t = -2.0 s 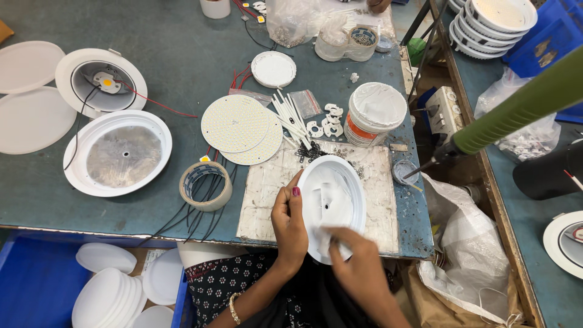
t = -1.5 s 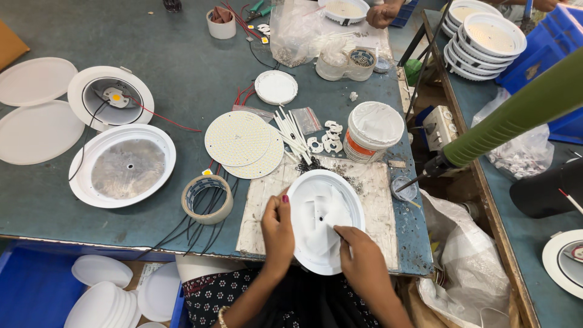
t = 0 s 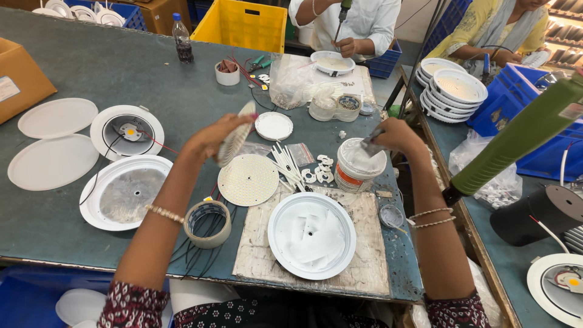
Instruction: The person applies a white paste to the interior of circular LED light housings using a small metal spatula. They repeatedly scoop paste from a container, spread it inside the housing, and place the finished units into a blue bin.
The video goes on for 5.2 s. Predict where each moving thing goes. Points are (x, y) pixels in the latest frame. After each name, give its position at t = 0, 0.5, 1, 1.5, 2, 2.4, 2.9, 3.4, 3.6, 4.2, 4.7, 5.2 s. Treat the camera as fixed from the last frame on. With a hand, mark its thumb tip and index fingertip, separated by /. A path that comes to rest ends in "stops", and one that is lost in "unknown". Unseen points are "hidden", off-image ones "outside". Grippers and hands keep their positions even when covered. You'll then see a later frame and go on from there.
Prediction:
small metal spatula: (373, 143) (387, 145) (337, 182) (327, 209) (342, 207) (348, 213) (334, 230) (342, 222) (321, 226) (353, 230) (337, 265) (339, 255)
round LED board with metal back: (236, 134) (305, 180) (320, 193) (309, 205) (312, 229) (312, 227) (313, 230) (320, 233) (319, 235) (318, 235) (309, 230) (314, 224)
left hand: (250, 115)/(244, 119) (279, 157)/(307, 155) (290, 178)/(318, 171) (279, 201)/(310, 196) (301, 226)/(318, 205) (298, 227)/(314, 203) (303, 222)/(320, 214) (300, 216)/(330, 221) (299, 215)/(327, 217) (290, 211)/(323, 212) (274, 214)/(306, 207) (296, 241)/(310, 217)
right hand: (376, 142)/(373, 137) (388, 144)/(386, 140) (346, 188)/(341, 168) (337, 224)/(330, 205) (333, 208)/(333, 193) (342, 213)/(344, 200) (323, 232)/(326, 218) (332, 222)/(333, 208) (322, 231)/(321, 217) (349, 233)/(345, 219) (341, 269)/(334, 251) (333, 256)/(333, 237)

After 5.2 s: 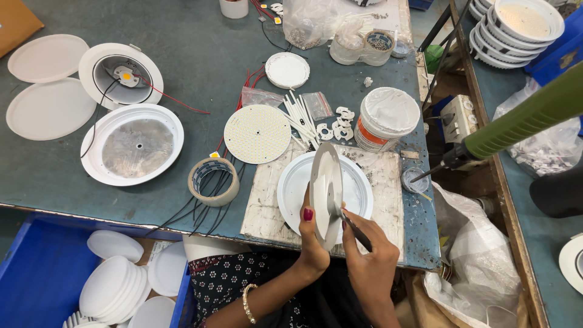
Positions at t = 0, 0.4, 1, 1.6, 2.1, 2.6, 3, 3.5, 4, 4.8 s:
small metal spatula: (353, 228) (361, 228) (353, 211) (350, 209) (362, 166) (358, 192) (330, 216) (357, 177) (341, 235) (402, 215)
round LED board with metal back: (326, 197) (330, 196) (325, 192) (324, 189) (332, 195) (329, 191) (329, 193) (330, 198) (318, 186) (326, 198)
left hand: (306, 211)/(323, 184) (334, 228)/(323, 160) (319, 222)/(319, 170) (315, 207)/(317, 169) (314, 199)/(336, 181) (303, 192)/(334, 186) (295, 181)/(333, 179) (295, 176)/(329, 169) (279, 168)/(315, 159) (345, 236)/(340, 183)
right hand: (346, 228)/(347, 209) (347, 231)/(351, 220) (344, 214)/(348, 200) (338, 211)/(342, 195) (353, 167)/(359, 154) (347, 188)/(344, 175) (331, 216)/(323, 199) (357, 181)/(351, 165) (340, 241)/(331, 221) (400, 221)/(406, 209)

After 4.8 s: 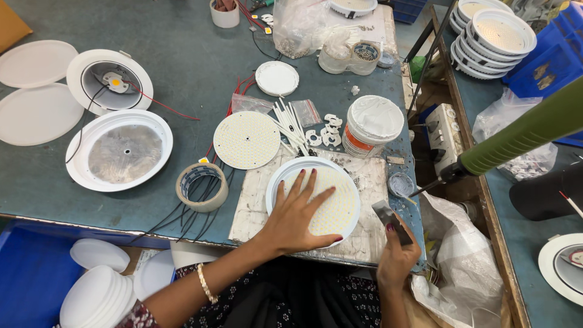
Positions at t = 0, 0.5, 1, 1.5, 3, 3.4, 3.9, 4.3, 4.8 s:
small metal spatula: (391, 221) (384, 221) (383, 224) (376, 226) (401, 176) (372, 112) (376, 119) (378, 124) (383, 112)
round white light housing: (313, 202) (311, 202) (295, 146) (227, 51) (210, 46) stops
round LED board with metal back: (316, 204) (312, 204) (298, 148) (228, 54) (211, 48) stops
round white light housing: (119, 150) (119, 150) (119, 150) (119, 150) (89, 175) (275, 225) (283, 221) stops
left hand: (334, 241)/(329, 189) (314, 258)/(329, 205) (302, 178)/(309, 147) (247, 70)/(248, 54) (30, 200)/(46, 183) (230, 230)/(234, 222) (251, 225)/(257, 213) (252, 219)/(259, 216) (252, 205)/(255, 207)
right hand: (389, 227)/(394, 215) (383, 227)/(387, 215) (380, 230)/(384, 217) (377, 228)/(381, 216) (402, 187)/(399, 174) (376, 104)/(378, 100) (369, 121)/(366, 119) (379, 121)/(371, 115) (382, 111)/(377, 103)

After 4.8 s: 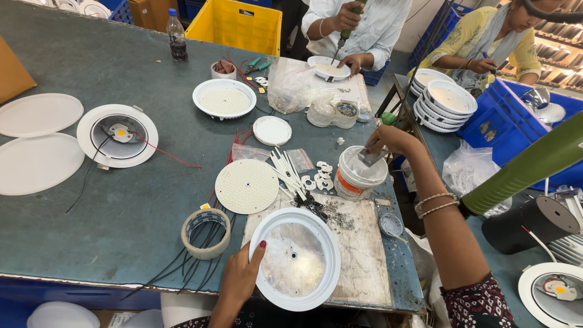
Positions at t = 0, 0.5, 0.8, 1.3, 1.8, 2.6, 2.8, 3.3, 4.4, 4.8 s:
small metal spatula: (372, 155) (377, 148) (375, 151) (324, 213) (317, 238) (323, 214) (313, 222) (316, 258) (339, 256) (336, 229)
round white light housing: (295, 259) (295, 258) (296, 253) (299, 240) (301, 242) (316, 241) (317, 237) (313, 232) (326, 234) (322, 237)
left hand: (262, 242)/(262, 245) (258, 242)/(255, 240) (263, 238)/(256, 235) (265, 227)/(261, 239) (266, 226)/(266, 239) (300, 226)/(298, 209) (298, 218)/(296, 204) (287, 205)/(278, 225) (315, 217)/(312, 234) (302, 219)/(300, 233)
right hand: (371, 154)/(366, 148) (379, 145)/(374, 142) (380, 146)/(375, 144) (327, 219)/(315, 208) (326, 251)/(313, 239) (317, 219)/(315, 205) (314, 232)/(306, 219) (334, 267)/(315, 261) (334, 260)/(336, 258) (334, 233)/(327, 221)

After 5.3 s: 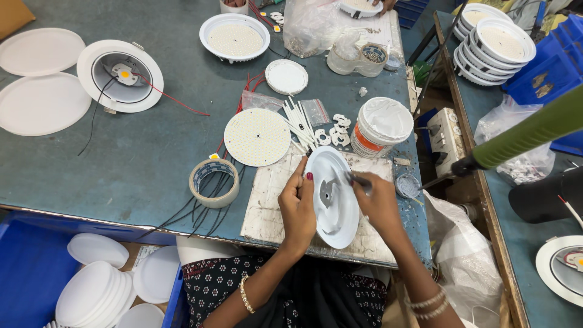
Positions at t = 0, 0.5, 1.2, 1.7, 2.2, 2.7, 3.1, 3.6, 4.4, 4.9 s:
small metal spatula: (357, 180) (361, 197) (318, 228) (349, 217) (334, 186) (338, 230) (339, 196) (335, 179) (349, 208) (350, 227)
left hand: (311, 179)/(307, 196) (306, 184)/(307, 166) (296, 181)/(303, 166) (298, 177)/(305, 163) (298, 179)/(302, 165) (296, 177)/(299, 164) (297, 178)/(299, 165) (298, 178)/(300, 165) (295, 180)/(298, 168) (297, 185)/(298, 170)
right hand: (355, 184)/(352, 174) (358, 200)/(352, 189) (327, 230)/(305, 214) (353, 222)/(347, 212) (331, 190)/(324, 173) (346, 236)/(322, 227) (341, 201)/(331, 190) (338, 187)/(327, 176) (353, 217)/(344, 205) (349, 232)/(341, 212)

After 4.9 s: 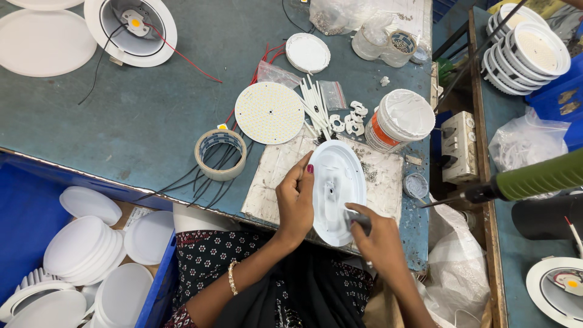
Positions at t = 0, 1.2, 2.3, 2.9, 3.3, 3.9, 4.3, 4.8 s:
small metal spatula: (356, 220) (364, 189) (381, 184) (343, 148) (351, 168) (369, 175) (338, 211) (364, 167)
round white light housing: (336, 193) (319, 191) (322, 196) stops
round LED board with metal back: (270, 113) (270, 113) (283, 86) (330, 165) (326, 164) (341, 175) (336, 174) (341, 173)
left hand: (310, 170)/(313, 154) (278, 172)/(268, 181) (291, 53)/(289, 60) (292, 139)/(331, 134) (296, 149)/(331, 151) (328, 167)/(340, 155) (313, 150)/(342, 154) (309, 140)/(347, 146)
right hand: (354, 224)/(348, 204) (375, 186)/(366, 188) (397, 181)/(384, 178) (347, 162)/(344, 137) (358, 180)/(352, 161) (356, 174)/(360, 155) (338, 211)/(338, 197) (372, 177)/(364, 162)

